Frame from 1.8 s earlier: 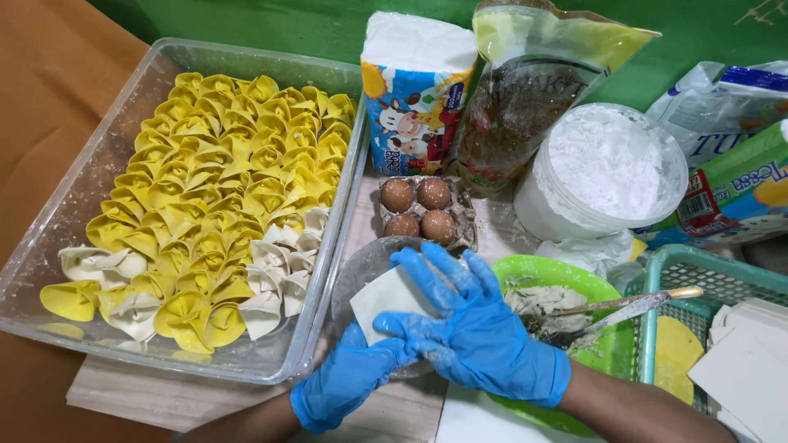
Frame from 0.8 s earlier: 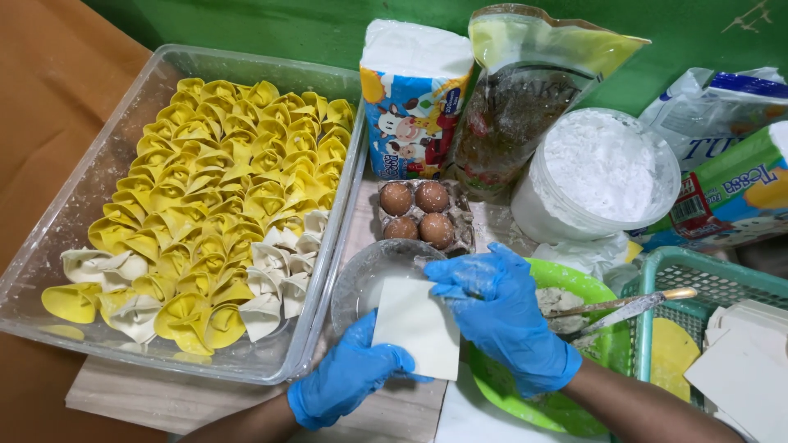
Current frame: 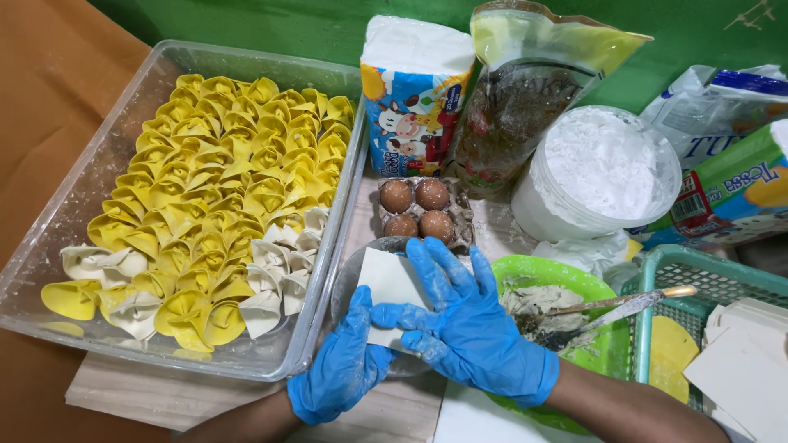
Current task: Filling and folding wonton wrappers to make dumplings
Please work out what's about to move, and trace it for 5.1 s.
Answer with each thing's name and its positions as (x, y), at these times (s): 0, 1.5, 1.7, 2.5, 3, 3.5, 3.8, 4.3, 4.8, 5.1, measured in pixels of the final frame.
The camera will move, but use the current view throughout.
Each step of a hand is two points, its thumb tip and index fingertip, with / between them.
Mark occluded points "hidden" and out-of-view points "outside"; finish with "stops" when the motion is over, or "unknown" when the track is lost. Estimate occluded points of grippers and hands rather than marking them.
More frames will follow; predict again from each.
white square wonton wrapper: (394, 293) (394, 317) (394, 318) (399, 315) (383, 299) (385, 298) (386, 302) (390, 301) (387, 303) (405, 321)
left hand: (366, 293)/(411, 277) (402, 324)/(415, 288) (396, 334)/(404, 309) (403, 325)/(409, 282) (381, 306)/(383, 273) (372, 299)/(390, 268) (382, 327)/(374, 289) (395, 347)/(372, 300) (388, 339)/(366, 292) (382, 315)/(412, 308)
right hand: (404, 338)/(376, 302) (407, 329)/(392, 277) (402, 337)/(383, 289) (428, 303)/(415, 267) (458, 287)/(431, 247) (406, 362)/(371, 334) (422, 304)/(406, 267) (411, 351)/(378, 319) (443, 293)/(439, 276) (428, 339)/(392, 310)

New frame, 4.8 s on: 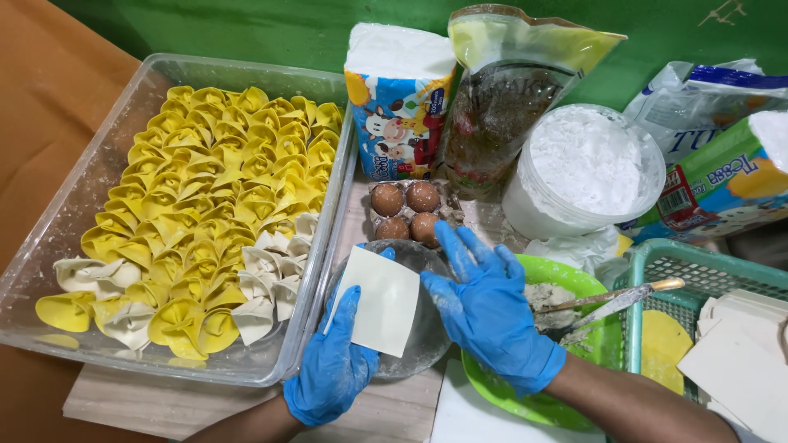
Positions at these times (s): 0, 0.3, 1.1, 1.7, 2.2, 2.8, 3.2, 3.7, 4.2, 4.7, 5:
white square wonton wrapper: (376, 302) (392, 318) (374, 302) (416, 342) (473, 375) (489, 349) (488, 354) (482, 352) (483, 353) (491, 345) (481, 336)
white square wonton wrapper: (734, 370) (734, 370) (734, 370) (734, 370) (734, 370) (734, 370) (742, 361) (743, 358) outside (710, 381) (712, 381)
left hand: (378, 337)/(354, 291) (370, 313)/(400, 305) (368, 307)/(377, 266) (415, 340)/(429, 301) (457, 337)/(480, 323) (491, 371)/(492, 326) (483, 364)/(488, 336) (476, 364)/(482, 333) (478, 359)/(489, 327) (483, 345)/(497, 311) (472, 352)/(481, 298)
right hand: (429, 289)/(426, 273) (413, 334)/(377, 307) (475, 326)/(440, 312) (559, 354)/(549, 320) (751, 373)/(758, 343) outside/(695, 391) (728, 400)/(705, 385) (733, 405)/(716, 383) outside (755, 373)/(753, 334) (678, 349)/(645, 317)

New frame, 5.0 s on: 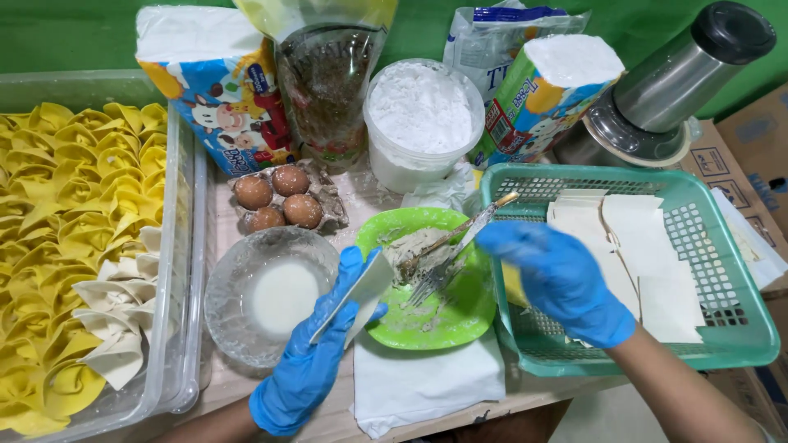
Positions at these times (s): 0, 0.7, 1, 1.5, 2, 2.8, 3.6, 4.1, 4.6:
white square wonton wrapper: (359, 294) (361, 318) (360, 318) (363, 317) stops
metal fork: (452, 256) (470, 265) (461, 277) (459, 281) (448, 284) (449, 263) (459, 262) stops
left hand: (352, 311)/(353, 260) (350, 335)/(354, 300) (346, 310)/(359, 288) (349, 312)/(359, 293) (350, 314)/(361, 294) (350, 314)/(364, 294) (367, 345)/(360, 310) (368, 347)/(360, 311) (353, 312)/(368, 293)
right hand: (520, 252)/(488, 233) (476, 256)/(488, 285) (458, 273)/(472, 297) (461, 273)/(473, 293) (454, 282)/(465, 295) (455, 262)/(477, 285) (489, 265)/(479, 281) (488, 256)/(481, 275) (492, 269)/(484, 282)

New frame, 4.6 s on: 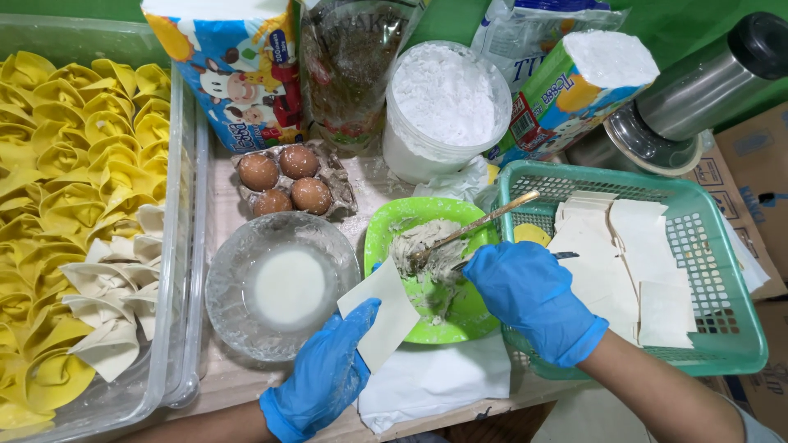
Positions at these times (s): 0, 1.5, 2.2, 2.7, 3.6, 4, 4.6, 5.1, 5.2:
white square wonton wrapper: (380, 314) (384, 316) (368, 308) (373, 308) (385, 317) (384, 315) (369, 296) (379, 303) (381, 306)
metal fork: (474, 262) (464, 279) (459, 266) (456, 286) (452, 270) (451, 268) (448, 270) (437, 296) (434, 299)
left hand: (367, 309)/(380, 288) (381, 349)/(373, 306) (357, 308)/(366, 267) (374, 315)/(389, 278) (367, 299)/(401, 276) (365, 295)/(386, 273) (344, 281)/(365, 241) (368, 331)/(361, 290) (374, 331)/(366, 290)
right hand: (506, 269)/(497, 282) (478, 291)/(485, 291) (459, 278)/(453, 280) (404, 304)/(417, 304) (395, 308)/(433, 272) (401, 291)/(427, 266) (445, 278)/(427, 253) (419, 298)/(392, 291) (426, 301)/(392, 303)

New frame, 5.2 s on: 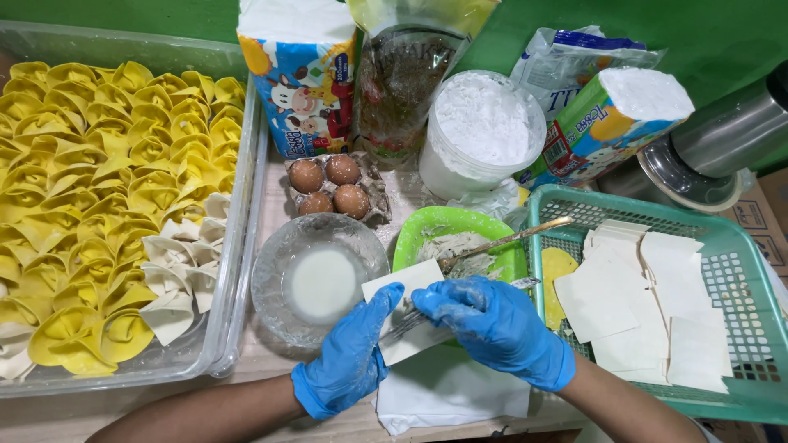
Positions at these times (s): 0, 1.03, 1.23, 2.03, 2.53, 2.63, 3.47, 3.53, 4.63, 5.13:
white square wonton wrapper: (406, 310) (402, 304) (400, 300) (393, 290) (399, 290) (402, 287) (407, 285) (406, 286) (405, 281) (410, 292)
metal fork: (459, 304) (500, 304) (498, 302) (493, 300) (491, 297) (493, 297) (495, 304) stops
left hand: (398, 333)/(393, 293) (372, 274)/(403, 267) (379, 334)/(378, 283) (403, 300)/(411, 277) (406, 302)/(415, 280) (404, 301)/(417, 278) (402, 292)/(405, 277) (399, 292)/(401, 279) (417, 295)/(416, 266) (424, 314)/(427, 289)
right hand: (451, 307)/(420, 303) (430, 300)/(413, 289) (434, 299)/(421, 286) (410, 289)/(406, 265) (417, 288)/(409, 271) (410, 288)/(406, 265) (424, 286)/(428, 278) (425, 288)/(426, 278) (415, 277)/(417, 278) (422, 285)/(414, 286)

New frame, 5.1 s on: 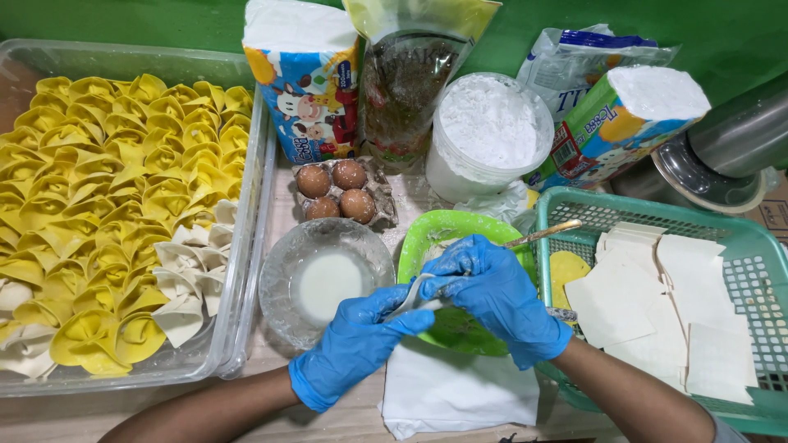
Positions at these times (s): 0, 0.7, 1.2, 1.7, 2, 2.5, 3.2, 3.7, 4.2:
white square wonton wrapper: (412, 295) (420, 293) (410, 277) (400, 293) (394, 291) (397, 292) (397, 268) (397, 271) (396, 293)
metal fork: (495, 308) (499, 307) (511, 307) stops
left hand: (426, 317)/(430, 293) (422, 300)/(418, 291) (407, 296)/(391, 275) (407, 286)/(409, 281) (407, 285)/(410, 273) (399, 274)/(404, 262) (395, 300)/(396, 252) (402, 291)/(405, 242) (404, 278)/(406, 256)
right hand: (424, 288)/(416, 289) (431, 289)/(428, 281) (404, 305)/(405, 273) (416, 306)/(415, 270) (427, 310)/(417, 278) (426, 297)/(421, 273) (411, 314)/(409, 279) (424, 314)/(419, 282) (420, 307)/(413, 279)

